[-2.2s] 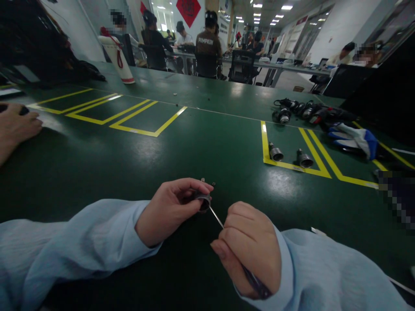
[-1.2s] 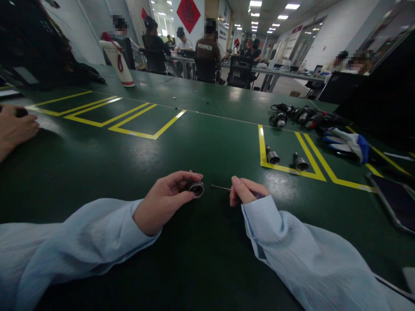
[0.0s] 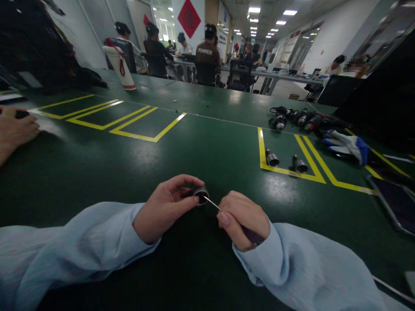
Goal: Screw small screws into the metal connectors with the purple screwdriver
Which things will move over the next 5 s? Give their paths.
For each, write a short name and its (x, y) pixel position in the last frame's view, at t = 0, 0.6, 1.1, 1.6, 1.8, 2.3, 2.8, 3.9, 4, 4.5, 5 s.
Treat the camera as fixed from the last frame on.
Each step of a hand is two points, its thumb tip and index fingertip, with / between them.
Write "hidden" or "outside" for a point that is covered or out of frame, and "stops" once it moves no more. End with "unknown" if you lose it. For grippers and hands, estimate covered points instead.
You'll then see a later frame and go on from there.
metal connector: (200, 195) (200, 197) (201, 179) (200, 159) (205, 157) (207, 158) (207, 164) (207, 168) stops
purple screwdriver: (235, 220) (229, 232) (232, 216) (237, 179) (233, 177) (233, 173) (230, 174) stops
left hand: (203, 199)/(204, 185) (202, 197)/(207, 194) (203, 176)/(206, 173) (208, 167)/(209, 151) (212, 166)/(212, 153) (216, 170)/(211, 159) (214, 169)/(211, 167) (213, 171)/(212, 171) stops
right hand: (220, 217)/(221, 231) (213, 231)/(215, 243) (221, 215)/(218, 227) (237, 176)/(235, 180) (240, 172)/(232, 177) (236, 164)/(229, 173) (221, 167)/(217, 175) (230, 170)/(224, 178) (227, 173)/(221, 183) (231, 170)/(225, 178) (232, 167)/(228, 176)

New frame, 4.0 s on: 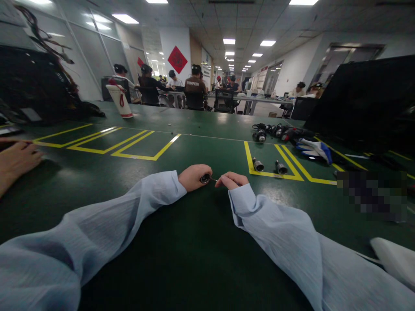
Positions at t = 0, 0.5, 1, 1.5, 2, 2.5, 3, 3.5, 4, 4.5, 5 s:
right hand: (221, 177)/(217, 186) (224, 174)/(220, 181) (225, 172)/(222, 180) (223, 173)/(221, 180) (219, 174)/(216, 181) (219, 175)/(217, 180) (221, 175)/(218, 177) (221, 175)/(220, 179) stops

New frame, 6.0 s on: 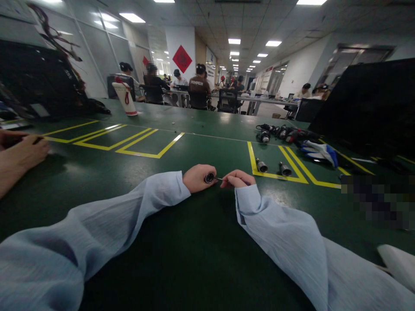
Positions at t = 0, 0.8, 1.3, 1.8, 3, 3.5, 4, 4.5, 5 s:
left hand: (217, 182)/(213, 181) (217, 183)/(213, 181) (218, 183)/(213, 181) (217, 184)/(213, 183) (217, 185)/(214, 182) (218, 187)/(214, 183) (218, 189)/(214, 186) (219, 191)/(214, 186) (220, 192)/(214, 186)

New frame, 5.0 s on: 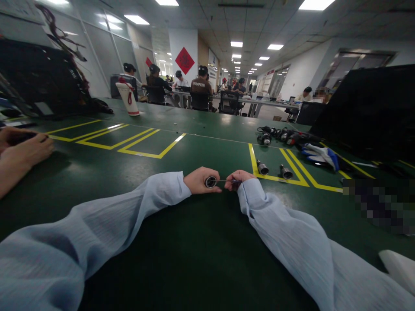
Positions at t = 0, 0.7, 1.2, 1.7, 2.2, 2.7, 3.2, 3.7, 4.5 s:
metal connector: (211, 181) (209, 179) (210, 175) (209, 178) (204, 170) (207, 169) (207, 170) (195, 166) (191, 179)
purple screwdriver: (230, 181) (230, 181) (231, 179) (238, 174) (234, 173) (235, 174) (233, 169) (235, 169) (234, 180)
left hand: (221, 193)/(215, 187) (221, 190)/(215, 184) (222, 187)/(215, 179) (219, 180)/(216, 184) (222, 193)/(215, 192) (223, 199)/(214, 195) (224, 206)/(217, 193) (217, 195)/(211, 188) (199, 181)/(198, 179)
right hand: (229, 178)/(229, 181) (229, 177)/(228, 180) (233, 175)/(231, 177) (243, 166)/(244, 173) (240, 166)/(239, 173) (238, 167)/(238, 172) (236, 164)/(235, 167) (234, 163)/(232, 166) (237, 160)/(228, 178)

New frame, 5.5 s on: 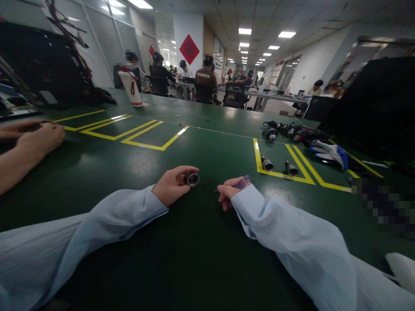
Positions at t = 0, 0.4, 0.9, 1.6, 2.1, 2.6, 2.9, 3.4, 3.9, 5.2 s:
metal connector: (192, 179) (194, 175) (201, 177) stops
purple screwdriver: (233, 185) (230, 192) (227, 193) (222, 195) (237, 191) (238, 184) (239, 182) (230, 188) (226, 192) (220, 198)
left hand: (194, 187)/(199, 172) (194, 183)/(198, 166) (202, 184)/(205, 170) (204, 182)/(206, 174) (205, 181)/(206, 174) (207, 182)/(207, 173) (206, 183)/(208, 173) (204, 183)/(206, 169) (206, 180)/(206, 171) (203, 179)/(207, 173)
right hand: (216, 186)/(219, 201) (217, 183)/(214, 193) (210, 188)/(208, 190) (208, 192)/(204, 192) (220, 179)/(218, 191) (225, 172)/(226, 187) (225, 176)/(228, 190) (218, 181)/(217, 189) (211, 185)/(209, 189) (209, 189)/(206, 193)

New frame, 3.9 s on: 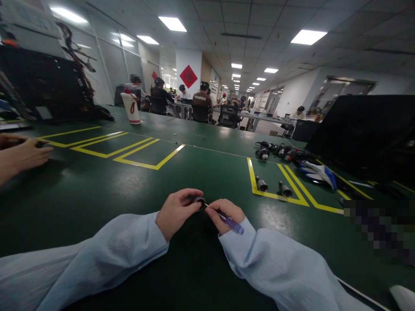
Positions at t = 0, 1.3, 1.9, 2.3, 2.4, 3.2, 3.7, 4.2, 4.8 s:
purple screwdriver: (224, 218) (218, 225) (232, 208) (232, 208) (233, 209) (228, 213) (226, 217) (221, 222) (221, 225)
right hand: (208, 210)/(206, 214) (206, 215)/(203, 220) (219, 194)/(219, 213) (217, 196)/(219, 214) (218, 195)/(219, 214) (214, 209)/(206, 209) (214, 211)/(205, 214) (210, 218)/(201, 217) (210, 220)/(201, 221)

